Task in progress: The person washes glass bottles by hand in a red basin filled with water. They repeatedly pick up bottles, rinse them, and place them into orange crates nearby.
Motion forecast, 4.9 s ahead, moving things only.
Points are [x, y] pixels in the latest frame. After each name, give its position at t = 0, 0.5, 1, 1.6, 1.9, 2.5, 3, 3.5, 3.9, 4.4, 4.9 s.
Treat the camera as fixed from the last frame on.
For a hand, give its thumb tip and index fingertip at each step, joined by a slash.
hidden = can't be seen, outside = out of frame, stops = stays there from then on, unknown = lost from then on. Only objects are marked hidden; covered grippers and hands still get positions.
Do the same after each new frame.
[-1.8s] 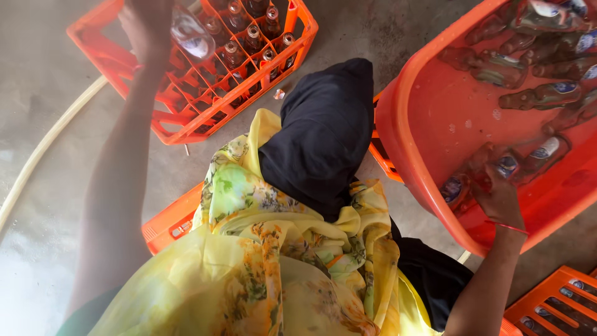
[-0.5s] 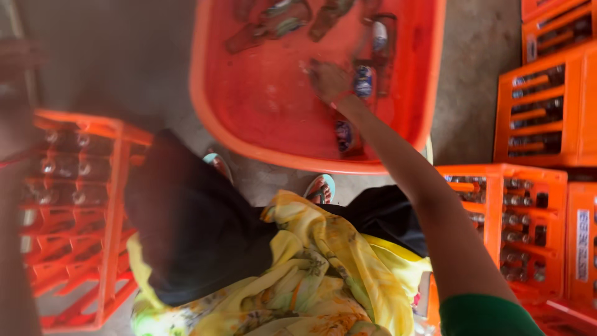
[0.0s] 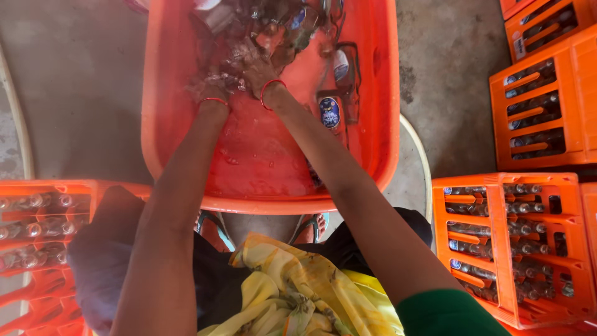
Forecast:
clear glass bottle with blue label: [239, 67] [263, 103] [288, 84] [294, 105] [305, 92] [277, 108] [292, 78] [300, 108] [272, 80] [285, 83] [278, 119]
left hand: [227, 100]/[219, 70] [248, 40]/[242, 48] [274, 11]/[273, 17] [303, 13]/[296, 26] [312, 100]/[296, 67] [287, 135]/[286, 130] [298, 122]/[294, 107] [294, 162]/[302, 139] [282, 132]/[271, 120] [280, 126]/[258, 95] [291, 144]/[289, 122]
right hand: [242, 84]/[224, 59] [258, 106]/[253, 90] [271, 104]/[290, 73] [297, 90]/[276, 87] [301, 69]/[299, 62] [275, 97]/[273, 98] [285, 73]/[290, 58] [294, 66]/[292, 62] [267, 74]/[287, 51] [279, 81]/[288, 76] [283, 106]/[282, 99]

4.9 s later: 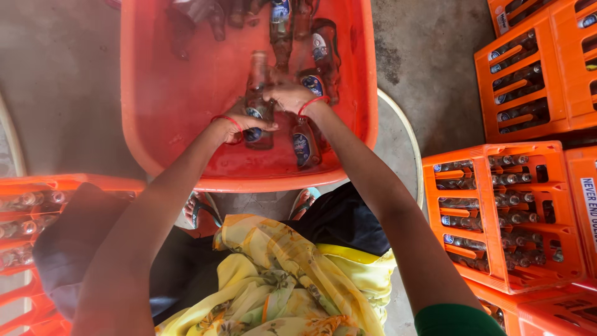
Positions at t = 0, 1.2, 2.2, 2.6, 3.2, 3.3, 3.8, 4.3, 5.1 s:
clear glass bottle with blue label: [258, 107] [268, 121] [248, 109] [262, 111] [266, 129] [266, 131] [275, 80] [291, 34] [240, 44]
left hand: [272, 129]/[269, 109] [231, 70]/[227, 82] [217, 62]/[193, 43] [223, 67]/[215, 39] [209, 57]/[217, 48] [204, 70]/[211, 57] [221, 109]/[220, 92] [233, 86]/[216, 50] [192, 21]/[205, 39]
right hand: [262, 95]/[261, 89] [246, 116]/[243, 91] [245, 114]/[230, 77] [250, 114]/[236, 79] [240, 126]/[235, 105] [244, 130]/[246, 116] [259, 79]/[274, 51] [308, 28]/[321, 12] [315, 20]/[307, 17]

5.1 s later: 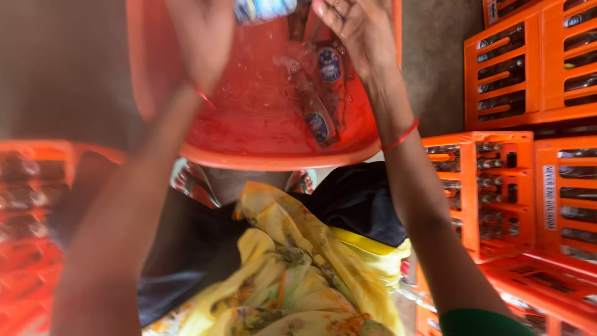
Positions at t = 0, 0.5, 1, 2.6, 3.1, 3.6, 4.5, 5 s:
clear glass bottle with blue label: [266, 8] hidden hidden outside outside outside outside [285, 16]

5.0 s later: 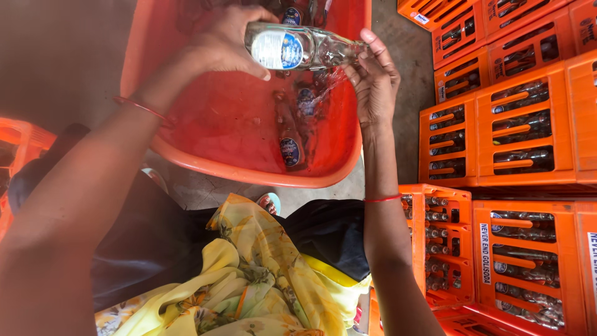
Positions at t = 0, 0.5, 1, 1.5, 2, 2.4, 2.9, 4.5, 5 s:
clear glass bottle with blue label: [298, 49] [295, 47] [294, 42] [290, 45] [288, 41] [288, 44] [285, 43] [281, 38] [270, 56]
left hand: [264, 79]/[273, 26] [257, 52]/[270, 22] [248, 40]/[272, 7] [249, 31]/[275, 9] [246, 25]/outside stops
right hand: [363, 53]/[366, 31] [356, 61]/[359, 34] [367, 55]/[362, 53] [360, 60]/[349, 54] [363, 60]/[347, 56] [359, 60]/[346, 58] [358, 58]/[344, 56] [339, 59]/[330, 50] [325, 62]/[309, 58]

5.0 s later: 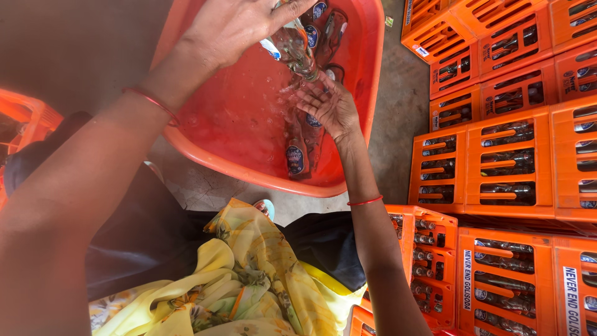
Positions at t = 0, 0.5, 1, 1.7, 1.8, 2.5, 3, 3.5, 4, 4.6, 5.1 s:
clear glass bottle with blue label: [281, 66] [269, 80] [259, 92] [270, 100] [267, 92] [335, 67] [312, 68] [303, 51] [304, 62] stops
right hand: [333, 79]/[317, 73] [320, 85]/[306, 82] [288, 89]/[279, 85] [300, 91]/[297, 85] [298, 95]/[299, 90] [340, 71]/[324, 66] [317, 92]/[307, 60] [306, 81]/[329, 45] [309, 92]/[331, 51] [313, 97]/[329, 54] [312, 93]/[330, 49]

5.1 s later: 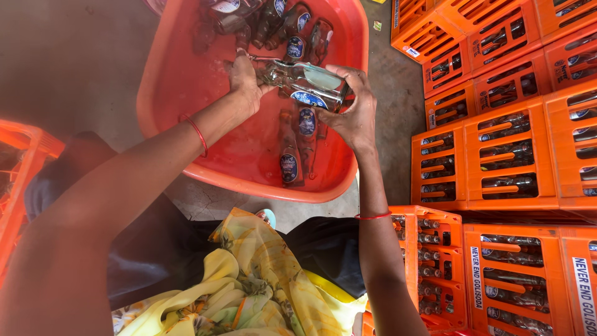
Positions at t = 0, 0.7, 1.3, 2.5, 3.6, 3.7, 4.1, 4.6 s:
clear glass bottle with blue label: [304, 82] [280, 104] [254, 142] [267, 118] [312, 89] [314, 89] [306, 95] [308, 100]
left hand: [241, 49]/[237, 61] [251, 64]/[244, 65] [240, 106]/[232, 92] [221, 107]/[222, 98] [267, 65]/[266, 67] [267, 67]/[266, 65] [270, 71]/[270, 69] [269, 102]/[274, 86]
right hand: [314, 109]/[329, 67] [286, 135]/[302, 88] [247, 153]/[256, 132] [259, 136]/[272, 103] [321, 116]/[332, 81] [320, 115]/[332, 81] [321, 115]/[325, 85] [326, 114]/[322, 87]

